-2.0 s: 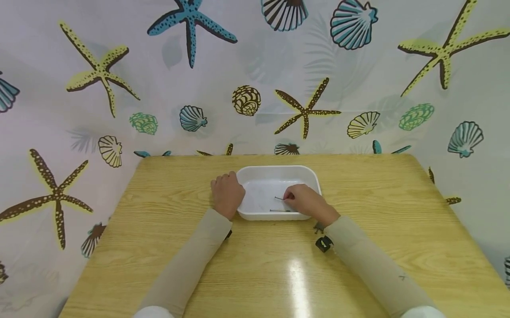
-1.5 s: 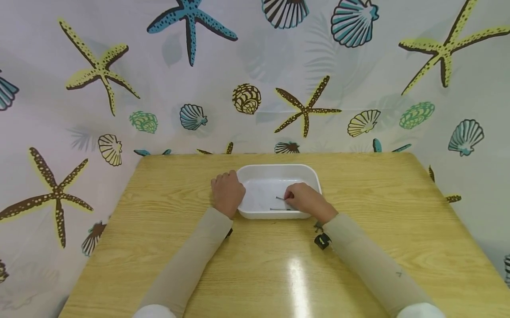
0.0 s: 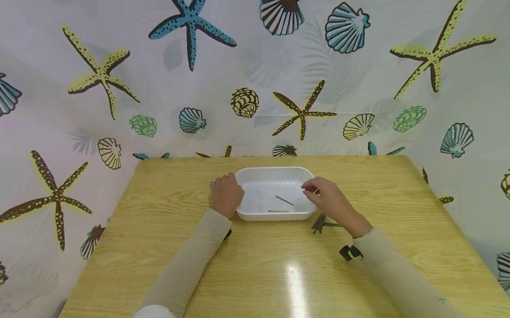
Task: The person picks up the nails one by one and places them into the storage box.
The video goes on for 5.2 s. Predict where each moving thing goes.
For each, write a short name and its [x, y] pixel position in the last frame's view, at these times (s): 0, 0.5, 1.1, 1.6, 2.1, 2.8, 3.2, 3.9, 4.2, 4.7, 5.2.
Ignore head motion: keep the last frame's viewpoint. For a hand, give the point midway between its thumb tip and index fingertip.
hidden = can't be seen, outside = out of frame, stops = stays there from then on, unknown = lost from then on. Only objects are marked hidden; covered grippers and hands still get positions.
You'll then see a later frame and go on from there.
thin metal nail: [332, 224] [332, 224] [332, 224] [332, 218] [333, 220] [333, 220] [333, 221] [335, 218] [335, 216] [337, 210] [335, 204]
right hand: [303, 189] [327, 198] [335, 217] [333, 216] [333, 218] [333, 219] [333, 218] [336, 216] [336, 215] [336, 210] [335, 204]

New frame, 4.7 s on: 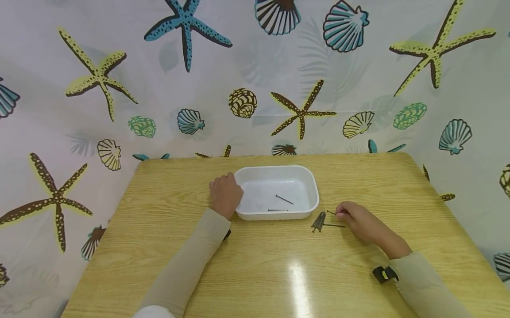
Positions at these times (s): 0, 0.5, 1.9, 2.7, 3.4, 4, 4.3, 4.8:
thin metal nail: [334, 214] [332, 207] [302, 204] [292, 199] [286, 196] stops
right hand: [334, 213] [333, 207] [305, 204] [294, 198] [288, 195] stops

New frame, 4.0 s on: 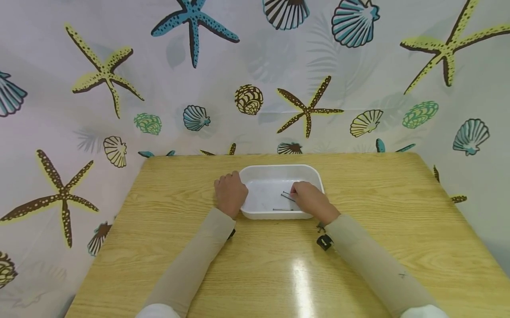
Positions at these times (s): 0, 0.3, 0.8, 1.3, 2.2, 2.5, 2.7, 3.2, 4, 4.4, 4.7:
right hand: [291, 194] [292, 194] [293, 194] [292, 195] [298, 182] [316, 189] [325, 196] [340, 212] [337, 225] stops

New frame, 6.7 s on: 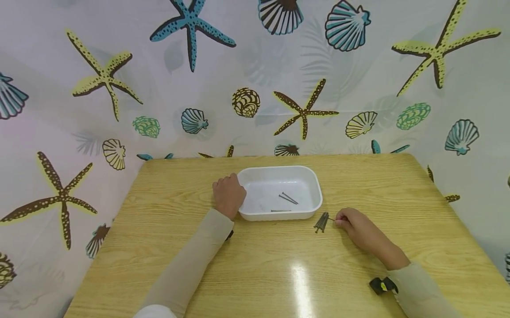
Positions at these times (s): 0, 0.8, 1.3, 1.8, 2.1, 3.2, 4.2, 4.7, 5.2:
thin metal nail: [333, 219] [328, 203] [309, 199] [293, 199] [289, 199] [285, 196] stops
right hand: [334, 219] [329, 204] [311, 200] [296, 200] [292, 199] [286, 197] stops

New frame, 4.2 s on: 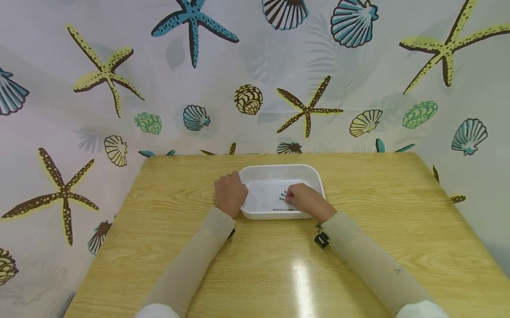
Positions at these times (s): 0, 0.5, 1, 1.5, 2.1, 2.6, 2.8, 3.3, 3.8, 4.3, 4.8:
right hand: [287, 198] [286, 199] [287, 198] [287, 190] [297, 181] [325, 184] [332, 188] [335, 201] [328, 208] [324, 213] [324, 214]

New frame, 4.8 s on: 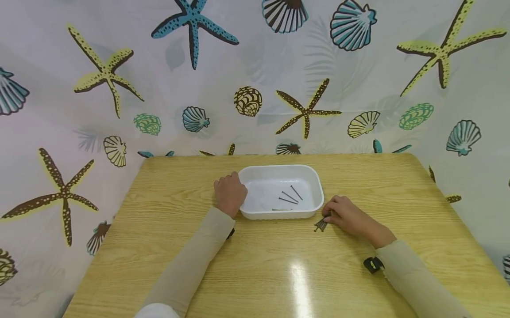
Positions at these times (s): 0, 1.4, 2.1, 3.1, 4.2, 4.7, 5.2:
thin metal nail: hidden [324, 229] [324, 230] [316, 238] [307, 228] [307, 210] [304, 205]
right hand: [322, 214] [324, 218] [326, 225] [322, 235] [315, 228] [314, 213] [310, 208]

